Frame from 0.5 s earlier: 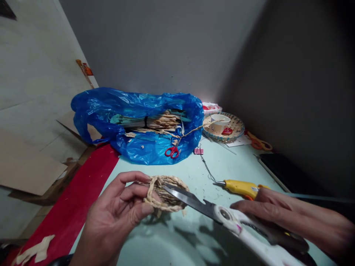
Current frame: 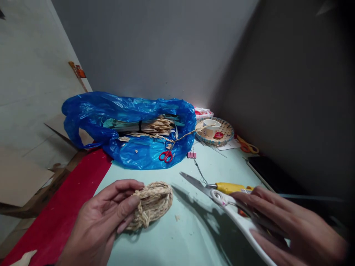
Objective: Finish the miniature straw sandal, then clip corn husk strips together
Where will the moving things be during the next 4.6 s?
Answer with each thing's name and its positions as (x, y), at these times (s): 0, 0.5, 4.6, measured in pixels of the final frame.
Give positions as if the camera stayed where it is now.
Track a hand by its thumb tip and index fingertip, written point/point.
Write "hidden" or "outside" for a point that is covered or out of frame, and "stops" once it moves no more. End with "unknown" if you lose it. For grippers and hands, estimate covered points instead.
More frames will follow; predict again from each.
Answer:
miniature woven straw sandal: (151, 204) (150, 199) (180, 220)
left hand: (147, 194)/(140, 185) (141, 189)/(136, 180) unknown

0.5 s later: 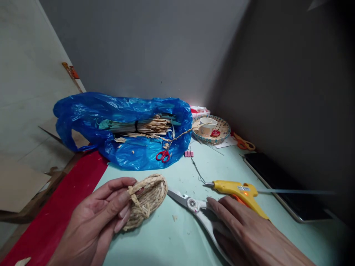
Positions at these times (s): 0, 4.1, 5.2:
miniature woven straw sandal: (145, 200) (176, 221) (142, 191)
large white-handled scissors: hidden (228, 227) (197, 207)

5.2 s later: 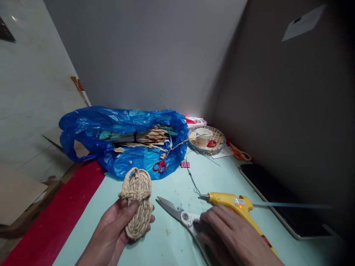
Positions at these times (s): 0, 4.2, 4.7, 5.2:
miniature woven straw sandal: (137, 203) (127, 195) (127, 198) (136, 209)
large white-handled scissors: (190, 221) (224, 163) stops
left hand: (143, 199)/(141, 193) (139, 208)/(136, 191) (144, 211)/(138, 190) (143, 210)/(145, 198)
right hand: (204, 230)/(201, 233) outside/(134, 265) (201, 233)/(205, 198) outside

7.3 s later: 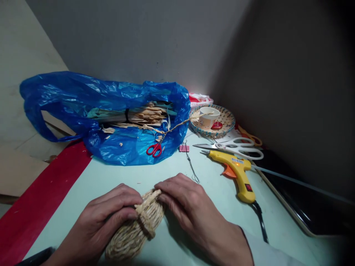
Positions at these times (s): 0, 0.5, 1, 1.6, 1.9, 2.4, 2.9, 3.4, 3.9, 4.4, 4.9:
miniature woven straw sandal: (138, 225) (136, 228) (137, 230) (141, 224) (144, 219) (143, 220) (140, 221) (142, 222) (143, 218) (138, 230) (140, 230)
left hand: (138, 205)/(147, 209) (138, 202)/(147, 207) (136, 210)/(145, 205) (136, 212)/(136, 210) (142, 226)/(141, 210) (142, 225)/(145, 217) unknown
right hand: (162, 193)/(153, 192) (161, 203)/(155, 209) (150, 211)/(142, 212) (150, 211)/(146, 217) (146, 215)/(142, 223) (147, 212)/(143, 223) (147, 225)/(135, 215) (143, 227)/(137, 229) (147, 221)/(147, 235) (140, 220)/(135, 226) (144, 220)/(140, 223)

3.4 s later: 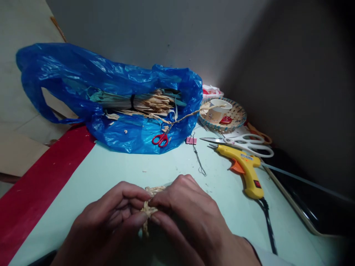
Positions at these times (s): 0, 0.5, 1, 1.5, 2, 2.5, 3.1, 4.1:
miniature woven straw sandal: (148, 209) (149, 205) (145, 216) (145, 217) (144, 200) (131, 182) (131, 182) (135, 173)
left hand: (150, 205)/(147, 202) (155, 205)/(143, 204) (148, 194)/(141, 192) (147, 194)/(144, 192) (136, 179)/(137, 175) (110, 159)/(112, 152) (72, 133)/(78, 134) (123, 158)/(123, 168)
right hand: (154, 215)/(147, 216) (155, 209)/(156, 222) (151, 207)/(145, 213) (155, 208)/(149, 210) (172, 181)/(176, 183) (200, 165)/(201, 178) (168, 207)/(179, 225) (149, 162)/(144, 162)

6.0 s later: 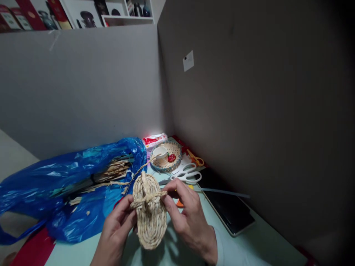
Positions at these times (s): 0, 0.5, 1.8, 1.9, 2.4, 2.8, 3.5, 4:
miniature woven straw sandal: (149, 211) (150, 206) (149, 221) (148, 220) (148, 218) (148, 220) (150, 226) (152, 232)
left hand: (144, 210)/(144, 198) (137, 202)/(142, 192) (151, 215)/(150, 203) (151, 214)/(150, 203) (151, 215)/(150, 204) (152, 211)/(152, 202) (141, 212)/(148, 198) (150, 208)/(156, 205)
right hand: (167, 195)/(164, 198) (165, 195)/(160, 198) (161, 193)/(156, 196) (161, 194)/(156, 196) (155, 198)/(154, 198) (161, 193)/(155, 192) (160, 197)/(159, 200) (153, 208)/(152, 210)

